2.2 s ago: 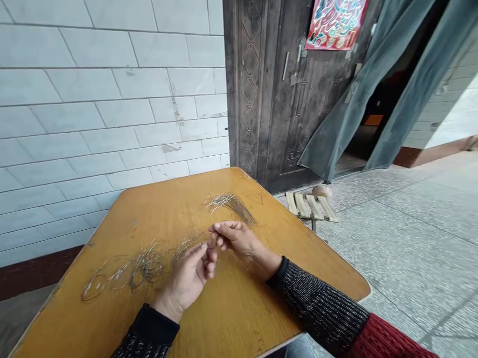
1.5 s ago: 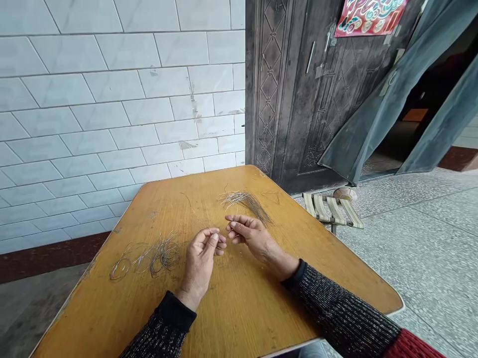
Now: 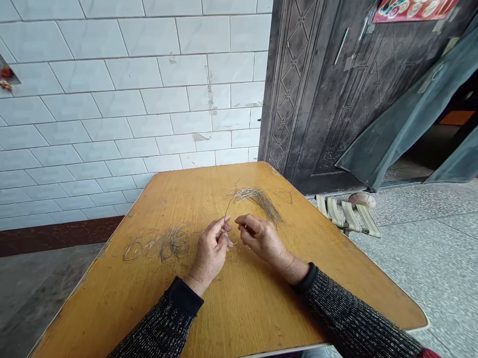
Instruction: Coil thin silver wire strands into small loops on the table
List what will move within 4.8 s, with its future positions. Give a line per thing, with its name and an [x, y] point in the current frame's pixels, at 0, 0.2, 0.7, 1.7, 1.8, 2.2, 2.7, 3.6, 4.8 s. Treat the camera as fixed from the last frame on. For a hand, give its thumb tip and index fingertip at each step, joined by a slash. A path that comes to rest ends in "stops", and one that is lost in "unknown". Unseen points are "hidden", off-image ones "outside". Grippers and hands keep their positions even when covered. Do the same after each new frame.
thin silver wire strand: [230, 221] [232, 222] [231, 228] [231, 229] [230, 229] [232, 228] [230, 225] [231, 231] [232, 231]
left hand: [225, 234]/[231, 218] [223, 237]/[235, 222] [227, 246]/[236, 246] [231, 231]/[236, 235] [228, 229]/[232, 231] [228, 230]/[232, 232] [225, 231]/[227, 227] [235, 240]/[233, 239] [232, 240]/[228, 239]
right hand: [244, 227]/[235, 226] [244, 230]/[233, 232] [239, 237]/[231, 240] [237, 228]/[232, 222] [237, 228]/[233, 222] [237, 229]/[231, 220] [238, 229]/[231, 223] [235, 230]/[230, 227] [235, 229]/[237, 231]

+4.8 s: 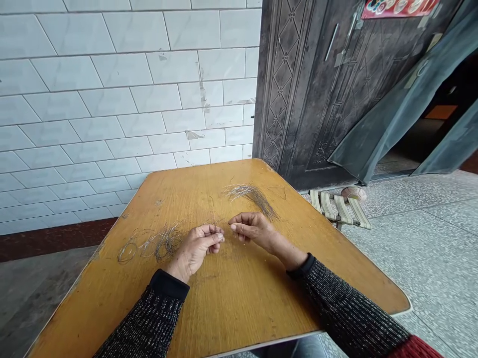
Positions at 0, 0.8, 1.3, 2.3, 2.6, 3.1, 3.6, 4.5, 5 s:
left hand: [226, 237]/[222, 236] [228, 239]/[223, 240] [222, 231]/[219, 232] [228, 234]/[226, 237] [228, 239]/[226, 242] [229, 238]/[229, 246] [230, 237]/[227, 241] [228, 233]/[226, 235] [226, 233]/[226, 237]
right hand: [229, 227]/[231, 229] [237, 226]/[240, 232] [236, 216]/[233, 225] [228, 225]/[230, 230] [229, 229]/[232, 236] [232, 228]/[230, 232] [231, 232]/[226, 234] [231, 227]/[233, 231] [230, 229]/[231, 231]

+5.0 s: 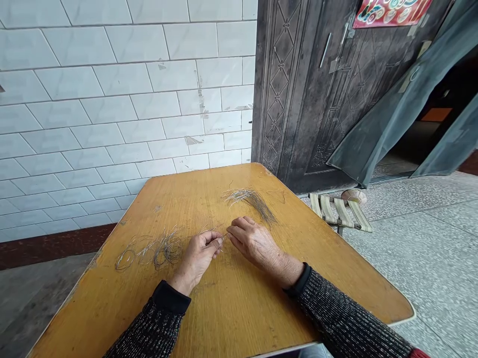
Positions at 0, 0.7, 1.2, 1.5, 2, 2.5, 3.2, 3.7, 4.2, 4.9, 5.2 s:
left hand: [225, 239]/[225, 243] [225, 239]/[226, 242] [222, 238]/[222, 238] [227, 242]/[226, 246] [228, 243]/[233, 242] [222, 235]/[223, 238] [215, 234]/[218, 237] [214, 234]/[217, 237] [212, 233]/[214, 236] [222, 234]/[222, 234] [222, 235]/[224, 234]
right hand: [229, 235]/[230, 237] [233, 233]/[232, 237] [234, 233]/[227, 236] [233, 234]/[231, 240] [230, 242]/[229, 243] [233, 231]/[235, 236] [234, 232]/[238, 238] [242, 232]/[239, 237] [238, 230]/[238, 236] [232, 229]/[233, 237] [232, 230]/[232, 239]

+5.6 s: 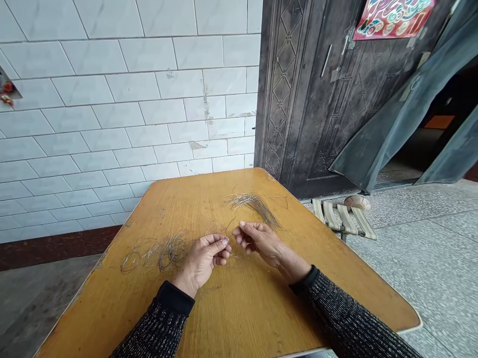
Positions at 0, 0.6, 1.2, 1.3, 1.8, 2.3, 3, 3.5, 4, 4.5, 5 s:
left hand: [231, 243]/[228, 244] [233, 243]/[229, 248] [219, 233]/[216, 235] [219, 233]/[217, 235] [225, 236]/[224, 236] [225, 237]/[225, 241] [224, 235]/[224, 237] [229, 239]/[228, 244] [228, 238]/[227, 244] [225, 235]/[223, 236] [223, 234]/[220, 235]
right hand: [236, 226]/[234, 238] [232, 236]/[231, 236] [232, 238]/[230, 242] [230, 244]/[228, 242] [233, 234]/[234, 240] [231, 239]/[228, 242] [234, 234]/[228, 231] stops

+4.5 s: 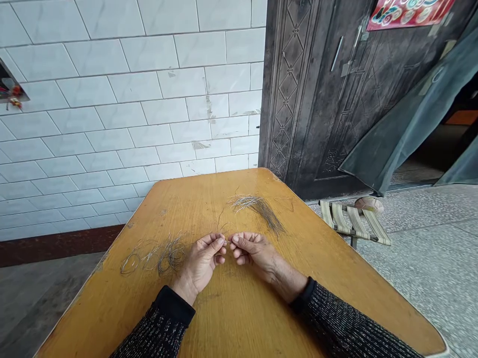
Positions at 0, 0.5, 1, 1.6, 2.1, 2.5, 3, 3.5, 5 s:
left hand: [226, 240]/[224, 241] [224, 239]/[221, 239] [227, 241]/[225, 245] [228, 245]/[226, 248] [226, 243]/[224, 247] [227, 245]/[224, 248] [233, 249]/[231, 253] [235, 249]/[232, 253] [228, 244]/[225, 247]
right hand: [233, 237]/[231, 242] [233, 239]/[231, 238] [231, 242]/[233, 249] [238, 240]/[241, 248] [239, 238]/[241, 245] [240, 236]/[242, 248] [241, 230]/[238, 232] [244, 227]/[241, 228] [235, 237]/[232, 243]

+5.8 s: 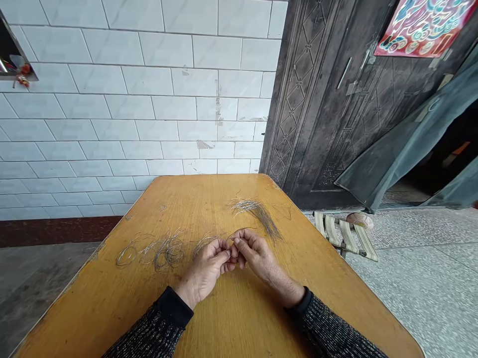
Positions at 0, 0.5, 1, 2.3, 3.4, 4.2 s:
left hand: [236, 252]/[233, 254] [235, 251]/[231, 247] [232, 247]/[229, 244] [234, 246]/[231, 245] [234, 247]/[232, 244] [233, 249]/[233, 248]
right hand: [234, 237]/[234, 243] [239, 238]/[236, 235] [242, 247]/[230, 244] [236, 240]/[232, 240] [232, 239]/[230, 237] [238, 237]/[232, 229]

